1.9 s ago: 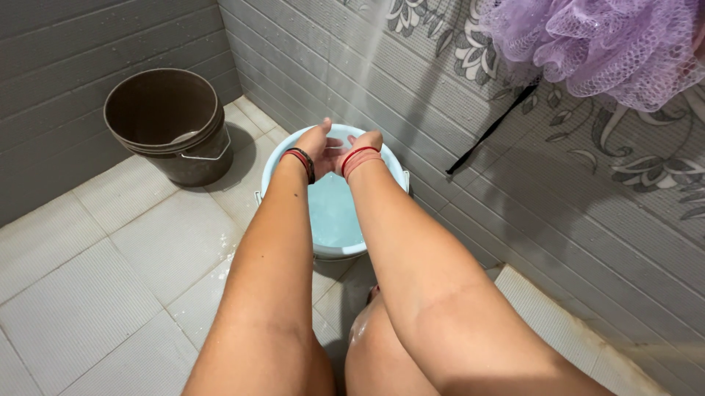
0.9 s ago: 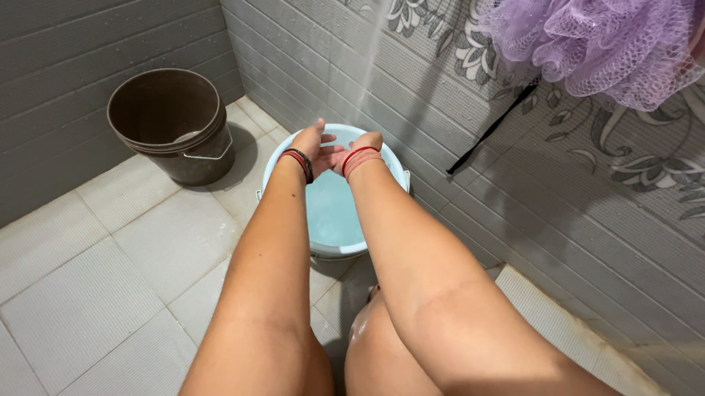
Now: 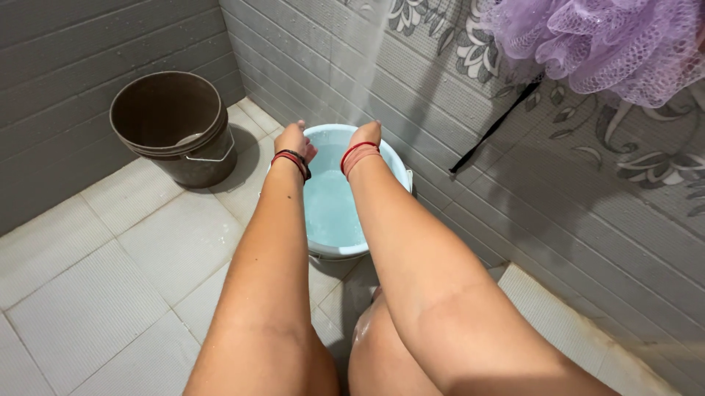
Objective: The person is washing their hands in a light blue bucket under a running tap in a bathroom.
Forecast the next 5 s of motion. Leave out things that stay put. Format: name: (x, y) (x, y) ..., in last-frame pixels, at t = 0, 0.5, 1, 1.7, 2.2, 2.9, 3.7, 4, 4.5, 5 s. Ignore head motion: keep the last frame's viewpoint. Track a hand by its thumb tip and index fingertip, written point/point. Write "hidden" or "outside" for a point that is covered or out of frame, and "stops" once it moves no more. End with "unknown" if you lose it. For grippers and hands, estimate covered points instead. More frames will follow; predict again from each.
left hand: (300, 121)/(303, 131) (309, 117)/(311, 128) (317, 93)/(322, 103) (315, 85)/(322, 86) (311, 86)/(317, 104) (304, 87)/(323, 98) (309, 89)/(330, 101) (310, 87)/(322, 105) (311, 84)/(317, 107) (312, 83)/(325, 104)
right hand: (379, 123)/(366, 139) (354, 111)/(336, 122) (378, 96)/(367, 108) (389, 99)/(361, 92) (377, 92)/(352, 106) (376, 92)/(349, 107) (378, 94)/(347, 111) (374, 90)/(356, 106) stops

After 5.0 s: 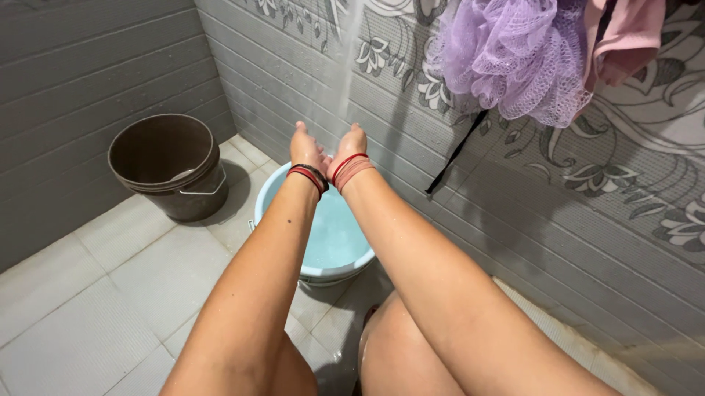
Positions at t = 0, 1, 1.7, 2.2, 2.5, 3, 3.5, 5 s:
left hand: (299, 122)/(311, 140) (280, 132)/(300, 142) (272, 123)/(293, 118) (279, 123)/(304, 122) (283, 126)/(306, 127) (284, 125)/(306, 126) (288, 126)/(310, 133) (271, 126)/(304, 127)
right hand: (357, 124)/(341, 138) (360, 126)/(345, 144) (375, 113)/(364, 120) (373, 115)/(357, 127) (368, 123)/(349, 135) (368, 121)/(355, 138) (356, 123)/(343, 136) (313, 123)/(297, 123)

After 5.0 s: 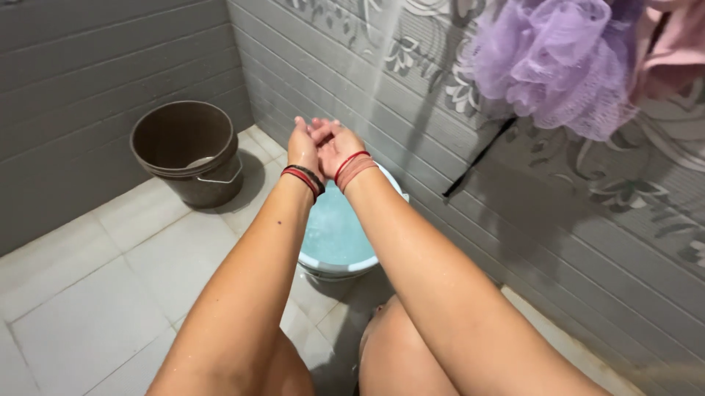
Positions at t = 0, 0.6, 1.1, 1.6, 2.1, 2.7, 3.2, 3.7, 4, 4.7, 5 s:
left hand: (294, 120)/(326, 123) (235, 112)/(281, 111) (245, 119)/(264, 129) (272, 117)/(286, 135) (244, 111)/(262, 117) (244, 118)/(257, 113) (273, 122)/(268, 130) (250, 77)/(321, 98) (332, 116)/(333, 118) (288, 141)/(297, 115) (300, 130)/(313, 114)
right hand: (334, 120)/(319, 119) (288, 95)/(267, 99) (307, 94)/(283, 115) (317, 94)/(301, 115) (285, 82)/(264, 88) (300, 88)/(286, 97) (279, 107)/(257, 127) (343, 72)/(300, 80) (332, 65)/(330, 94) (286, 104)/(260, 126) (271, 105)/(267, 114)

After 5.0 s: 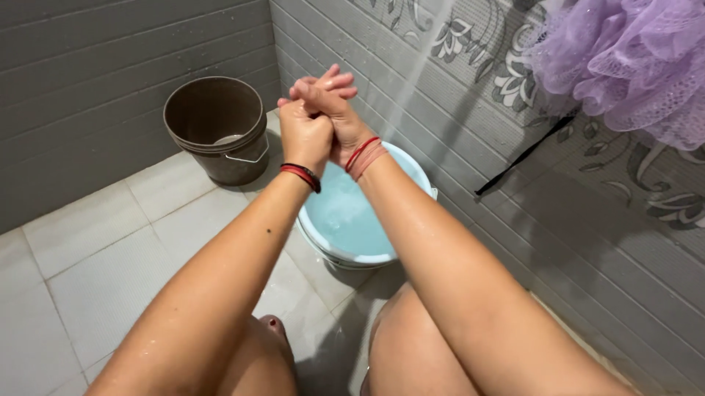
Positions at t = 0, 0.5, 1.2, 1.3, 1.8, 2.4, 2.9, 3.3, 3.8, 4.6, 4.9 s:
left hand: (337, 109)/(352, 93) (372, 104)/(369, 87) (353, 157)/(372, 106) (363, 155)/(382, 132) (385, 198)/(403, 144) (393, 180)/(407, 156) (400, 222)/(436, 167) (415, 242)/(440, 172) (371, 225)/(415, 179) (378, 129)/(385, 127) (409, 154)/(422, 164)
right hand: (310, 81)/(305, 90) (355, 45)/(363, 80) (345, 75)/(337, 87) (316, 131)/(308, 133) (357, 178)/(344, 152) (371, 180)/(367, 171) (377, 175)/(372, 155) (372, 194)/(369, 180) (378, 202)/(372, 187) (372, 198)/(366, 180) (397, 187)/(414, 188)

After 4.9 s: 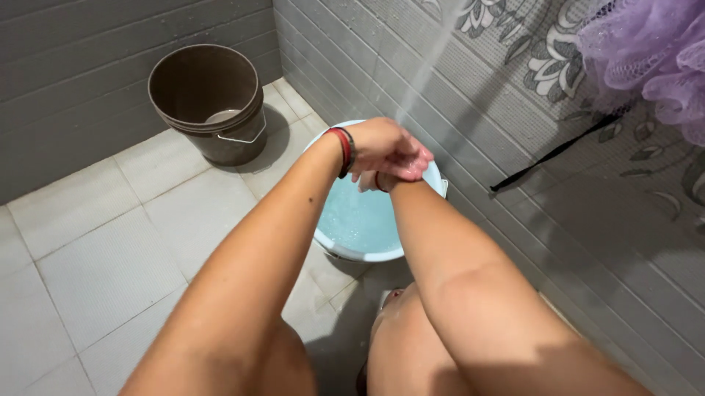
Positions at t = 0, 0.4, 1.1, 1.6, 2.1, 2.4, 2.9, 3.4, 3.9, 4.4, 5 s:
left hand: (415, 139)/(429, 150) (369, 119)/(381, 115) (387, 121)/(399, 120) (402, 151)/(402, 154) (374, 180)/(400, 156) (375, 208)/(417, 165) (344, 155)/(359, 142) (335, 124)/(347, 125) (338, 122)/(349, 130) (341, 123)/(346, 127) (335, 118)/(344, 128)
right hand: (401, 172)/(418, 174) (357, 193)/(349, 182) (369, 193)/(392, 182) (362, 194)/(356, 180) (369, 180)/(365, 166) (367, 181)/(366, 168) (370, 182)/(370, 178) (380, 163)/(384, 160) (390, 129)/(383, 132) (402, 120)/(378, 129) (415, 129)/(389, 135)

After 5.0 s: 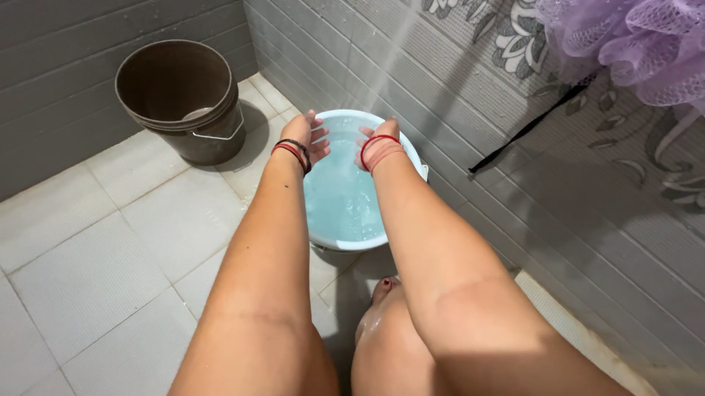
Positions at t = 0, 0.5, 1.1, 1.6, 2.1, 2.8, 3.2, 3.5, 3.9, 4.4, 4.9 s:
left hand: (312, 113)/(322, 122) (324, 112)/(328, 126) (317, 114)/(322, 131) (318, 113)/(328, 137) (319, 112)/(334, 139) (313, 113)/(328, 136) (314, 113)/(330, 131) (314, 112)/(331, 126) (319, 111)/(329, 122) (315, 113)/(331, 122) (317, 114)/(336, 124)
right hand: (393, 120)/(368, 127) (375, 137)/(363, 140) (373, 139)/(357, 138) (375, 137)/(349, 138) (375, 133)/(350, 134) (378, 138)/(365, 139) (375, 136)/(360, 137) (375, 136)/(358, 134) (380, 125)/(366, 132) (378, 130)/(362, 128) (375, 131)/(361, 133)

